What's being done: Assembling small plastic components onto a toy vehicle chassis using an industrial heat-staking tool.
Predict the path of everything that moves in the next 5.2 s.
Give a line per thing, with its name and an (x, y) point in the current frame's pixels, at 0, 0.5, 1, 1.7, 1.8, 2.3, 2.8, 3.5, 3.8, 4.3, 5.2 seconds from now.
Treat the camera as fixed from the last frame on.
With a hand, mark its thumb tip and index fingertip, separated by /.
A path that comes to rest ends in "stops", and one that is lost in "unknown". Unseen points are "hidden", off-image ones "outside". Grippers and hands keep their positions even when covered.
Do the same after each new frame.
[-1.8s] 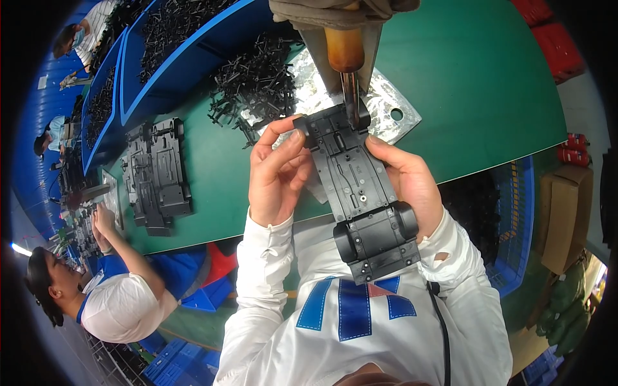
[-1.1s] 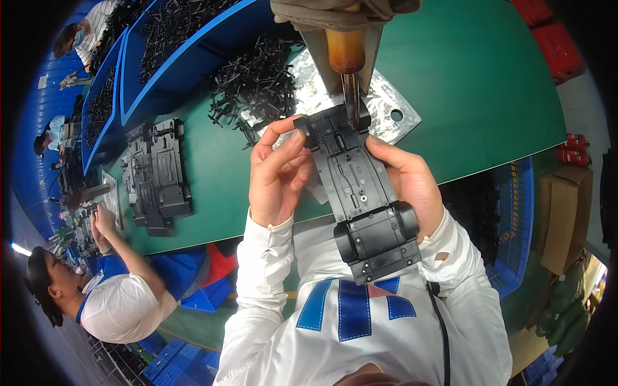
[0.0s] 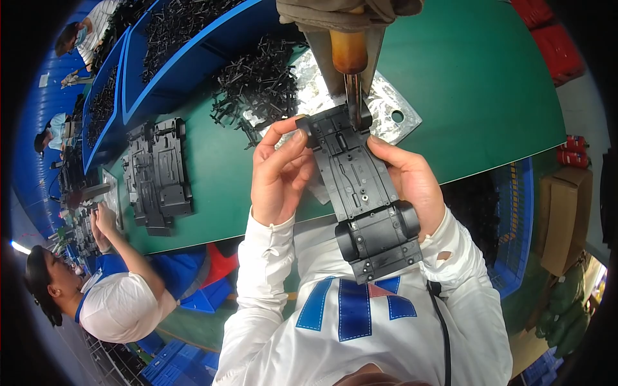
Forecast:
black toy car chassis with wheels: (360, 193) (360, 193) (359, 194) (360, 192) (361, 192) (361, 192) (360, 192) (360, 193) (361, 193) (365, 206) (320, 349)
left hand: (295, 134)/(302, 121) (296, 135)/(302, 120) (297, 135)/(303, 124) (298, 132)/(303, 120) (298, 130)/(303, 119) (297, 135)/(303, 124) (297, 132)/(303, 122) (298, 130)/(303, 119) (297, 130)/(301, 118) (309, 154)/(309, 142) (289, 377)/(225, 350)
right hand: (372, 139)/(346, 141) (371, 139)/(345, 142) (372, 140)/(342, 151) (373, 141)/(348, 143) (373, 141)/(348, 143) (373, 141)/(346, 146) (373, 138)/(349, 141) (372, 139)/(346, 144) (372, 139)/(344, 144) (376, 160)/(346, 169) (365, 336)/(326, 327)

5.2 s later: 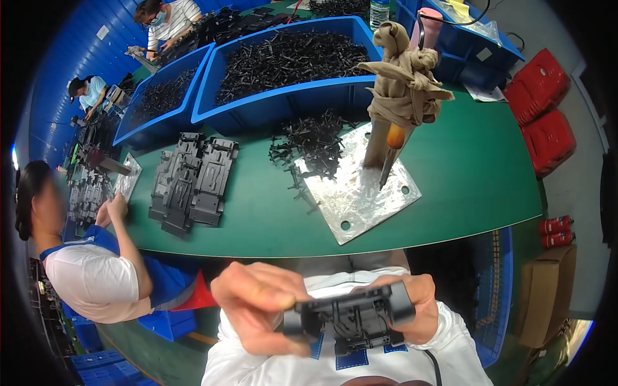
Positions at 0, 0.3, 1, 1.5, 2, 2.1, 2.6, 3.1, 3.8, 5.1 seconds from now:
black toy car chassis with wheels: (351, 317) (338, 336) (271, 303) (271, 250) (290, 254) (279, 250) hidden hidden hidden hidden
pink flip-top bottle: (427, 30) (427, 30) (427, 30) (427, 30) (427, 30) (427, 30) (427, 30) (427, 30) (430, 36) (424, 328)
left hand: (311, 353)/(282, 295) (294, 368)/(273, 322) (244, 338)/(207, 273) (235, 244)/(228, 208) (248, 227)/(246, 205) (234, 224)/(232, 202) (137, 152)/(143, 147) (150, 145)/(152, 142) (172, 207)/(171, 196) (405, 356)/(456, 291)
right hand: (381, 319)/(353, 306) (370, 343)/(352, 328) (318, 309)/(290, 299) (294, 231)/(280, 230) (301, 229)/(285, 225) (302, 234)/(284, 226) (464, 180)/(450, 177) (417, 71)/(431, 61) (411, 37)/(438, 39) (440, 331)/(386, 309)

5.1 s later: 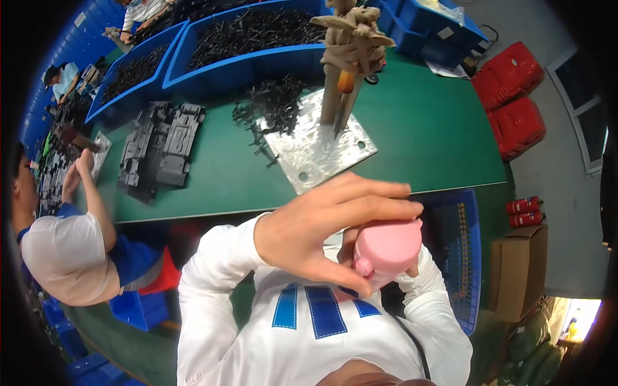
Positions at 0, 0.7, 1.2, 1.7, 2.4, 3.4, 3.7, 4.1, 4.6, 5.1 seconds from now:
pink flip-top bottle: (385, 254) (349, 245) (333, 246) (359, 258) (494, 241) (566, 295) (569, 302) (570, 306) hidden hidden
left hand: (370, 290)/(410, 209) (352, 270)/(367, 199) (345, 224)/(360, 178) (289, 171)/(329, 166) (256, 201)/(290, 198) (275, 198)/(300, 193) unknown
right hand: (406, 273)/(346, 249) (312, 273)/(352, 190) (309, 283)/(344, 181) (367, 281)/(334, 210) (407, 267)/(484, 226) unknown

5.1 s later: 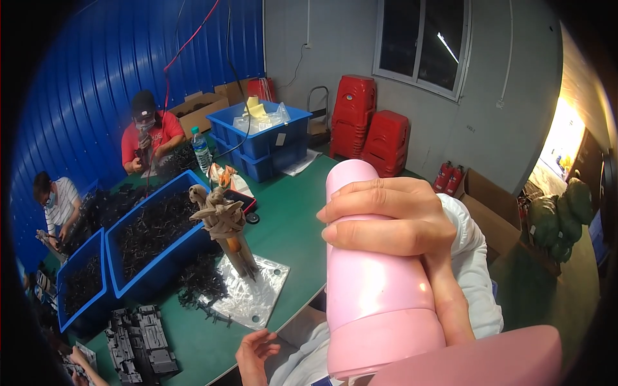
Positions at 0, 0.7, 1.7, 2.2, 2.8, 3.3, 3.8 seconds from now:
pink flip-top bottle: (376, 265) (380, 274) (384, 288) (386, 299) (386, 310) (385, 321) (391, 319)
right hand: (333, 286)/(452, 372) (331, 292)/outside (329, 291)/outside (325, 299)/outside (326, 304)/outside unknown

